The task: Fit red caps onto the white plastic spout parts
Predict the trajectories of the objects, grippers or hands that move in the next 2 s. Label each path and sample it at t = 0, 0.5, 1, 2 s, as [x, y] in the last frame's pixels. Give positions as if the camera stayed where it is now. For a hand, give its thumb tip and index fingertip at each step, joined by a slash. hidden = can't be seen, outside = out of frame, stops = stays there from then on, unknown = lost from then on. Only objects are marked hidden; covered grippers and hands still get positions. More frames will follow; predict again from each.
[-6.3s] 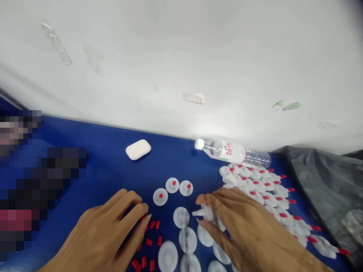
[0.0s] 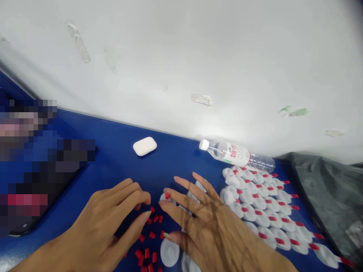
white plastic spout: [167, 199] [166, 237] [184, 196] [178, 197]
left hand: [137, 209]/[148, 208] [148, 234]/[157, 235] [140, 193]/[147, 196] [145, 195]/[157, 197]

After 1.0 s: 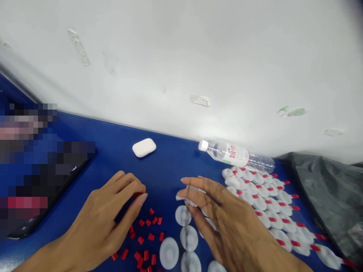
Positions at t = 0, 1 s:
left hand: [139, 194]/[147, 197] [144, 196]/[157, 198]
right hand: [196, 206]/[176, 195] [195, 192]/[186, 191]

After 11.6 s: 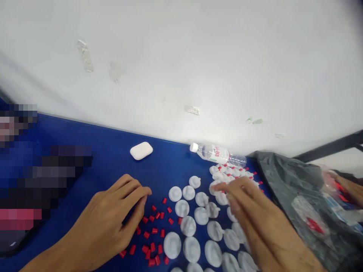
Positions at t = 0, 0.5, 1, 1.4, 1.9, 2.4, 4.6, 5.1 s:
white plastic spout: hidden hidden [274, 204] [245, 200] [184, 211] [195, 210] [270, 209] [267, 211]

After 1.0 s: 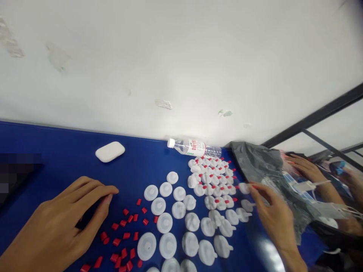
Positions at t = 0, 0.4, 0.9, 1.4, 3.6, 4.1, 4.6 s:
white plastic spout: [244, 188] [211, 190] [154, 211] [162, 209] [240, 194] [235, 196] [235, 196]
white plastic spout: [247, 206] [247, 206] [247, 206] [247, 206] [247, 206] [246, 201] [187, 219]
right hand: [249, 186]/[249, 187] [213, 187]/[209, 195] [166, 215]/[150, 218] [162, 205]/[151, 210] [240, 194]/[238, 190] [249, 204]/[250, 203] [183, 213]/[178, 226]

